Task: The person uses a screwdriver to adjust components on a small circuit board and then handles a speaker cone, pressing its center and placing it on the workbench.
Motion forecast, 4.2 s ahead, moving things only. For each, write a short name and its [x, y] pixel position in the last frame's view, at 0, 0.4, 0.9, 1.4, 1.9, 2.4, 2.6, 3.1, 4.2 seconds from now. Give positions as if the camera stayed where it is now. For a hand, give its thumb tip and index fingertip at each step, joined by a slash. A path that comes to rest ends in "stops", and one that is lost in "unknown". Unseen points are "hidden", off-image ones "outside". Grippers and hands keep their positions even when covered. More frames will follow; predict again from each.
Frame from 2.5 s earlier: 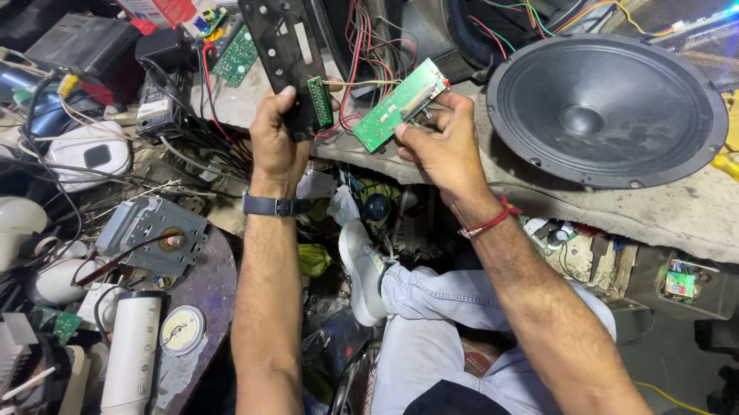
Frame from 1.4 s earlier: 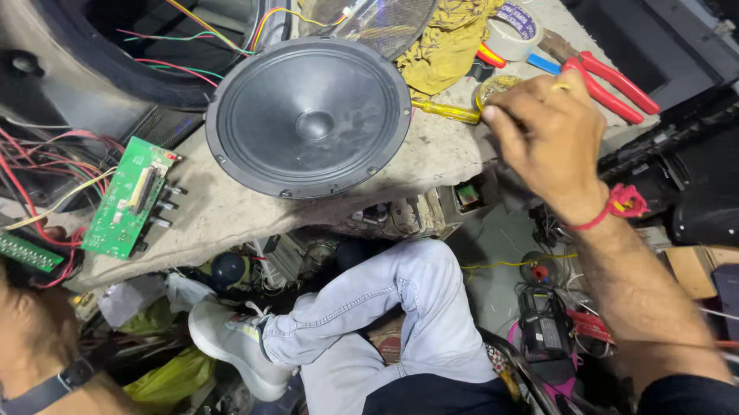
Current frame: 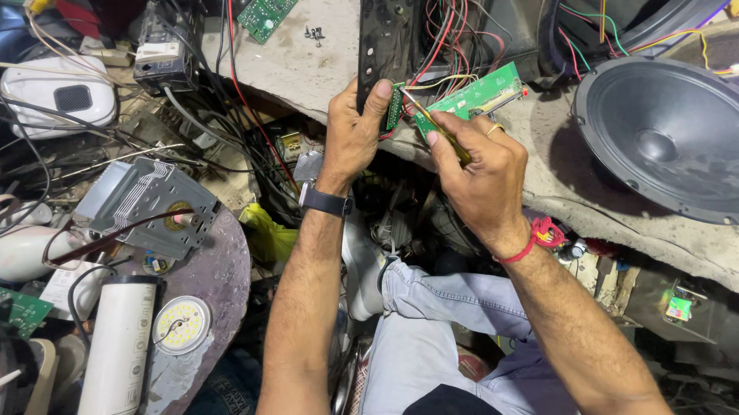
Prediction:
black plastic control faceplate: [383, 52] [379, 60] [398, 64] [396, 56] [429, 123] [415, 160] [421, 156] [416, 156] [424, 158]
yellow-handled screwdriver: [440, 129] [433, 116] [430, 111] [432, 109] [525, 128] [483, 168] [486, 170] [478, 168] [486, 184]
left hand: [387, 85]/[398, 89] [390, 92]/[399, 79] [401, 96]/[407, 90] [399, 96]/[406, 89] [411, 139]/[415, 81] [396, 183]/[358, 94] [389, 153]/[370, 98] [394, 143]/[378, 115] [386, 142]/[380, 111]
right hand: [433, 134]/[437, 111] [439, 134]/[420, 104] [453, 152]/[436, 109] [447, 138]/[445, 112] [520, 139]/[514, 142] [455, 179]/[453, 174] [456, 180]/[454, 170] [454, 179]/[454, 170] [454, 187]/[465, 164]

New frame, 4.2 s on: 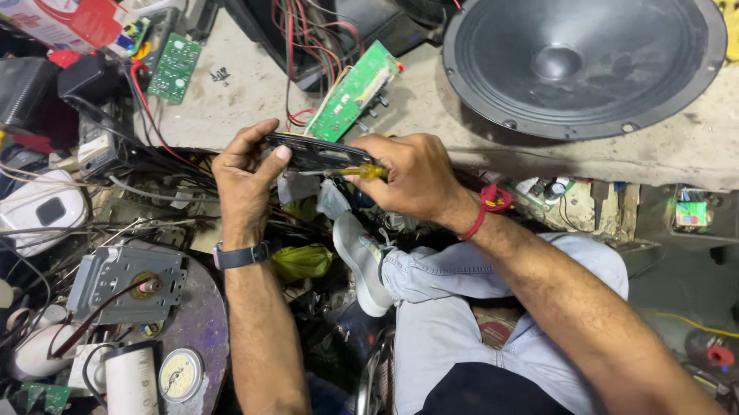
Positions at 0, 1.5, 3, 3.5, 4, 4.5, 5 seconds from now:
black plastic control faceplate: [321, 154] hidden hidden hidden [300, 141] [309, 130] [303, 132]
yellow-handled screwdriver: [344, 172] [282, 132] hidden hidden [342, 134] [349, 158] [348, 178]
left hand: [288, 152]/[274, 124] [230, 105]/[234, 119] unknown
right hand: [346, 176]/[344, 150] [310, 145]/[321, 137] [319, 140]/[322, 142] unknown

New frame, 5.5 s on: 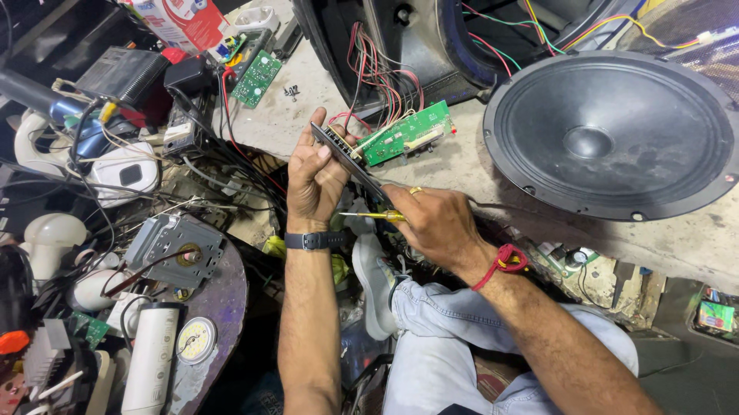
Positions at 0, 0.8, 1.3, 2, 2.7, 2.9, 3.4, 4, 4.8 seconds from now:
yellow-handled screwdriver: [379, 216] [371, 173] [365, 161] [358, 167] [361, 166] [364, 163] [363, 167] [367, 166] [363, 174]
left hand: [324, 150]/[322, 111] [323, 144]/[331, 96] [325, 153]/[338, 94] stops
right hand: [399, 221]/[388, 187] [386, 195]/[386, 169] [387, 194]/[384, 166] [383, 201]/[375, 173] [387, 200]/[377, 174] [392, 200]/[385, 174] [388, 203]/[379, 177] [391, 200]/[388, 173] [384, 204]/[381, 178]

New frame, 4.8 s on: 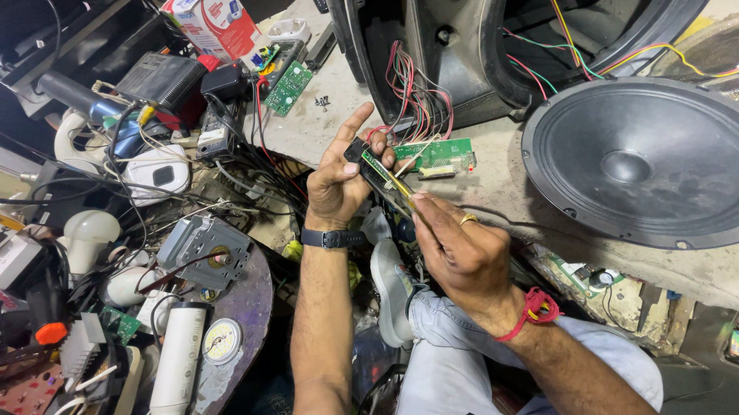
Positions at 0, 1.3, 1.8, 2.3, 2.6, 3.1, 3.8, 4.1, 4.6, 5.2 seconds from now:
green circuit board with knobs: [434, 157] [434, 157] [434, 157] [434, 157] [434, 157] [418, 153] [430, 146] stops
yellow-handled screwdriver: [401, 188] [399, 189] [433, 194] [410, 188] [446, 190] [483, 109] [484, 109] [482, 200] [431, 191] [408, 177]
left hand: [351, 169]/[372, 105] [353, 166]/[370, 105] [349, 164]/[365, 103] [356, 161]/[370, 100] [347, 141]/[359, 104] [331, 127]/[357, 113] [337, 132]/[363, 122] [336, 133]/[362, 121] [340, 137]/[370, 118] [345, 141]/[375, 117]
right hand: [419, 218]/[419, 193] [418, 221]/[418, 195] [435, 212]/[443, 183] [426, 218]/[430, 193] [456, 215]/[466, 189] [451, 162]/[465, 124] [447, 159]/[474, 118] [451, 206]/[474, 190] [419, 189]/[429, 171] [403, 183]/[409, 164]

